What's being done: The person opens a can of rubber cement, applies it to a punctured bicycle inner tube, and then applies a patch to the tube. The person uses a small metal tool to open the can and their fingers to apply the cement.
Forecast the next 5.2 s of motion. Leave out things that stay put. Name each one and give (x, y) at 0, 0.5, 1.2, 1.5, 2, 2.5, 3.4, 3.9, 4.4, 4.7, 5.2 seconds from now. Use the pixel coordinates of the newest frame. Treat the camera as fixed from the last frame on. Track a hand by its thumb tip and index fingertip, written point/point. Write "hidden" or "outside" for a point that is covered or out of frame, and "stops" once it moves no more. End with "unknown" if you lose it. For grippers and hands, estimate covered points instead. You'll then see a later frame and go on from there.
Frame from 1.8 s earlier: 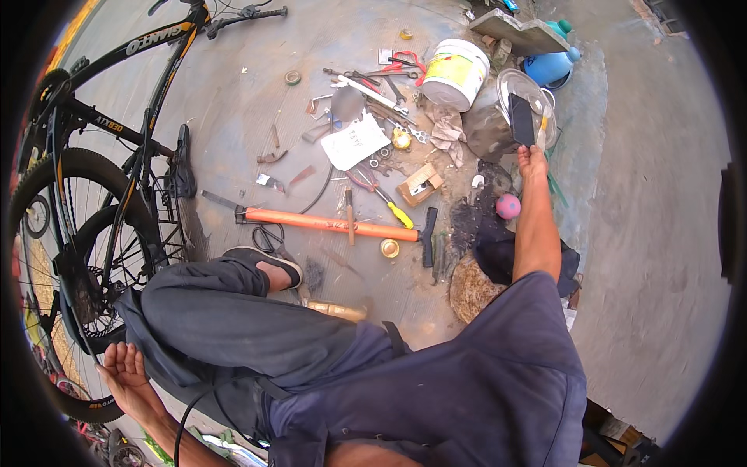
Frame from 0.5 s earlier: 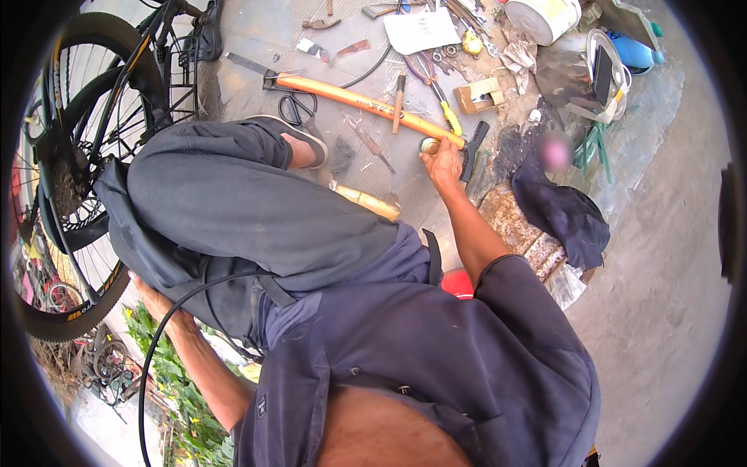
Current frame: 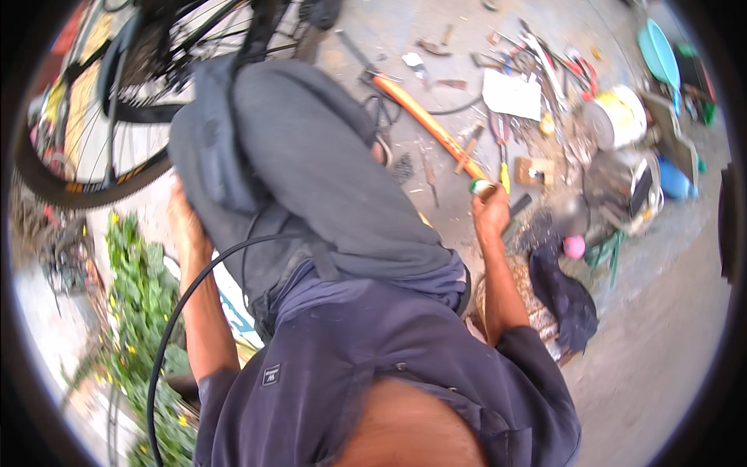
green and white rubber cement can: (481, 189) (431, 137) (247, 222) (169, 223) (140, 224) (154, 231) (215, 185) (236, 170) (250, 155) (256, 148) (259, 142)
round metal can lid: hidden hidden hidden (153, 227) (118, 227) (136, 237) (211, 182) (233, 167) (250, 151) (257, 143) (261, 136)
rusty flat metal file: (428, 173) (428, 173) (428, 173) (428, 173) (428, 173) (425, 158) (422, 136) (408, 155) (296, 192) (172, 251) (179, 214)
left hand: (173, 178)/(191, 168) (186, 227)/(149, 194) (240, 253)/(179, 212) (185, 231)/(147, 199) (157, 219)/(138, 182) (172, 228)/(135, 194) (211, 209)/(166, 172) (221, 203)/(182, 168) (238, 193)/(186, 164) (238, 191)/(179, 166) (237, 185)/(178, 164)
right hand: (476, 196)/(498, 183) (397, 191)/(421, 104) (346, 144)/(365, 112) (470, 181)/(476, 178) (433, 187)/(442, 185) (432, 175)/(441, 175) (457, 144)/(448, 130) (434, 152)/(439, 137) (364, 149)/(367, 80) (277, 221)/(243, 183) (263, 198)/(263, 169)

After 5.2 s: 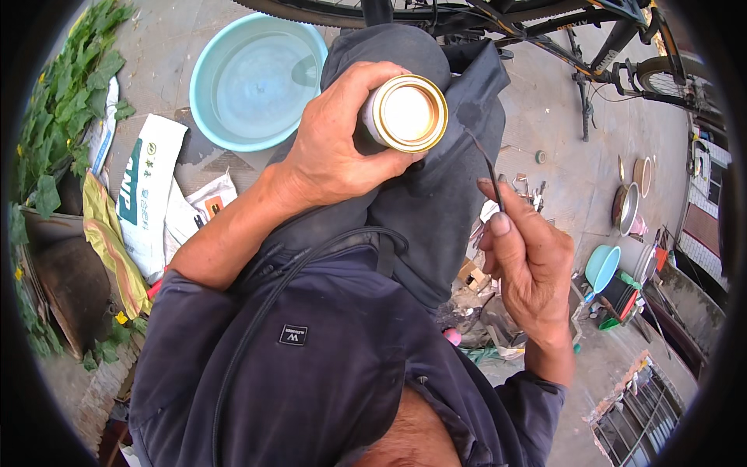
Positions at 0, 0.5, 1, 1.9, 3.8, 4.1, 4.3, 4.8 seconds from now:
green and white rubber cement can: (403, 114) (404, 118) (407, 120) (410, 118) (413, 121) (411, 117) (411, 115) (415, 124)
round metal can lid: (410, 113) (411, 117) (414, 118) (416, 117) (420, 121) (418, 115) (416, 113) (421, 124)
rusty flat metal file: (495, 187) (484, 185) (470, 167) (468, 163) (454, 173) (452, 174) (451, 176) (461, 171)
left hand: (406, 147)/(404, 72) (403, 149)/(405, 75) (404, 152)/(408, 77) (407, 147)/(411, 74) (411, 141)/(416, 78) (411, 143)/(411, 76) (410, 146)/(409, 72) (411, 146)/(418, 81)
right hand: (488, 218)/(483, 191) (498, 218)/(499, 181) (514, 193)/(512, 165) (516, 189)/(513, 160) (506, 204)/(502, 185) (491, 209)/(494, 190) (480, 211)/(485, 192) (519, 200)/(511, 178)

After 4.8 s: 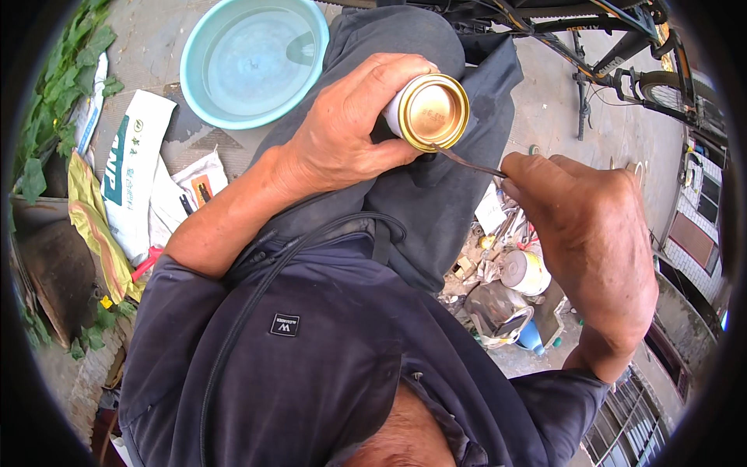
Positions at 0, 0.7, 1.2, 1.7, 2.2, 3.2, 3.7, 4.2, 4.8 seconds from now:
green and white rubber cement can: (426, 112) (423, 99) (426, 103) (425, 104) (425, 102) (418, 94) (421, 102) stops
round metal can lid: (433, 112) (431, 99) (433, 102) (433, 102) (432, 101) (424, 94) (428, 101) (433, 103) (436, 102)
rusty flat metal file: (476, 167) (466, 154) (463, 166) (458, 170) (455, 175) (389, 197) (410, 237) stops
left hand: (418, 134)/(436, 68) (416, 131)/(429, 51) (415, 130)/(429, 54) (415, 129)/(428, 58) (418, 132)/(425, 53) (418, 135)/(418, 49) (421, 138)/(424, 54) (424, 139)/(427, 58) (421, 128)/(433, 56)
right hand: (529, 200)/(523, 178) (522, 191)/(520, 174) (503, 205)/(504, 178) (490, 212)/(495, 183) (480, 212)/(484, 182) (388, 224)/(395, 200) (450, 185)/(479, 151) (420, 132)/(447, 62) (444, 125)/(451, 60)

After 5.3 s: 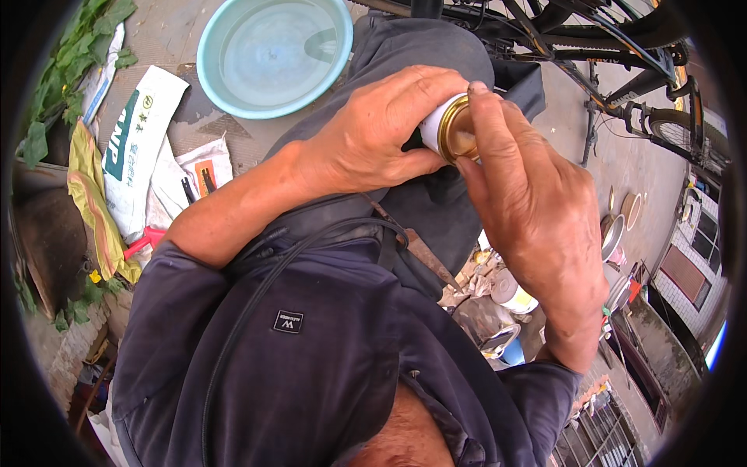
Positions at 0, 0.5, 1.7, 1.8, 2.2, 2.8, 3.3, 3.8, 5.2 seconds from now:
green and white rubber cement can: (444, 126) (442, 121) (444, 127) (442, 123) (445, 119) (452, 119) (443, 116) (433, 113) (422, 105)
round metal can lid: (463, 127) (459, 119) (459, 127) (456, 123) (466, 113) (496, 114) (511, 117) (507, 169) (491, 191)
left hand: (444, 144)/(470, 82) (452, 142)/(467, 78) (450, 142)/(470, 81) (452, 142)/(470, 80) (455, 139)/(469, 77) (444, 146)/(465, 77) (439, 145)/(456, 74) (429, 144)/(443, 67) (431, 142)/(441, 64)
right hand: (481, 154)/(477, 86) (485, 153)/(468, 80) (489, 157)/(470, 83) (487, 152)/(467, 80) (486, 158)/(465, 81) (516, 150)/(516, 114) (540, 137)/(510, 127) (529, 186)/(504, 176) (505, 209)/(491, 206)

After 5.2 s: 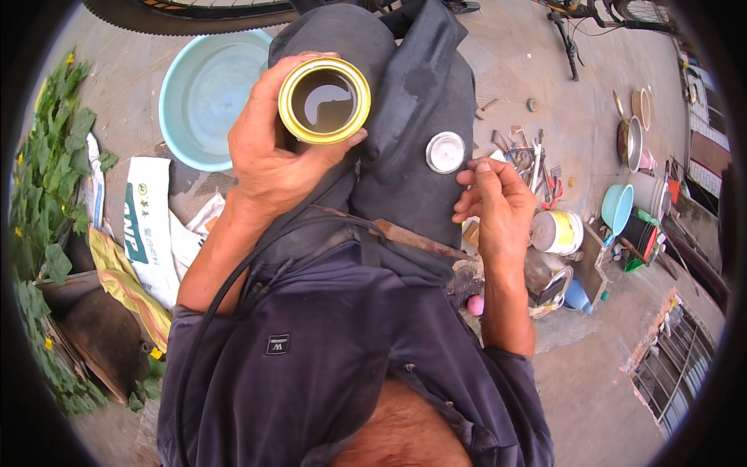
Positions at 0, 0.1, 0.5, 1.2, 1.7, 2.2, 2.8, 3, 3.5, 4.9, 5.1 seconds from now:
green and white rubber cement can: (323, 102) (329, 102) (334, 105) (331, 107) (344, 106) (340, 110) (330, 117) (294, 120) (265, 79) (357, 98) (360, 99)
left hand: (357, 130)/(316, 54) (358, 131)/(319, 55) (354, 134)/(318, 57) (353, 134)/(317, 57) (362, 132)/(328, 56) (356, 130)/(325, 58) (356, 144)/(314, 60) (346, 142)/(285, 57) (324, 117)/(246, 27) (370, 114)/(334, 41) (373, 112)/(336, 40)
right hand: (485, 161)/(471, 163) (498, 163)/(486, 160) (521, 167)/(485, 133) (525, 120)/(481, 100) (425, 157)/(377, 104) (399, 175)/(334, 101) (570, 95)/(561, 61) (594, 99)/(580, 76) (591, 98)/(575, 76) (415, 156)/(353, 88) (413, 152)/(351, 88)

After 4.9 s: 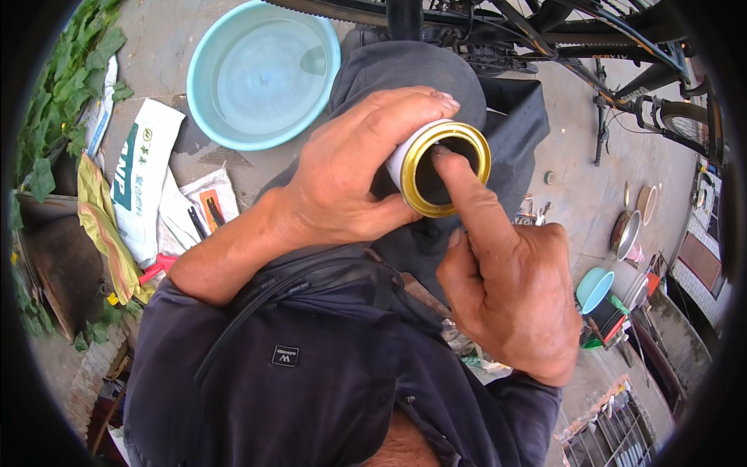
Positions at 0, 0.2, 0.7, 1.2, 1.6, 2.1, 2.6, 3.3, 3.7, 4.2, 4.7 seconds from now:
green and white rubber cement can: (439, 167) (442, 170) (440, 160) (442, 151) (438, 148) (419, 138) (415, 135) (415, 134) (415, 135) (411, 133) (407, 131)
left hand: (438, 180)/(447, 103) (442, 181)/(450, 104) (438, 183)/(449, 94) (433, 177)/(447, 87) (434, 180)/(438, 85) (425, 177)/(423, 77) (429, 181)/(423, 72) (432, 184)/(422, 71) (430, 185)/(421, 71) (428, 184)/(418, 70) (426, 181)/(415, 71)
right hand: (470, 244)/(444, 160) (470, 240)/(440, 157) (487, 270)/(475, 168) (498, 265)/(480, 177) (539, 274)/(513, 165) (507, 249)/(515, 190) (493, 235)/(500, 176) (499, 221)/(495, 168) (507, 215)/(502, 165) (504, 218)/(497, 166) (502, 227)/(503, 177)

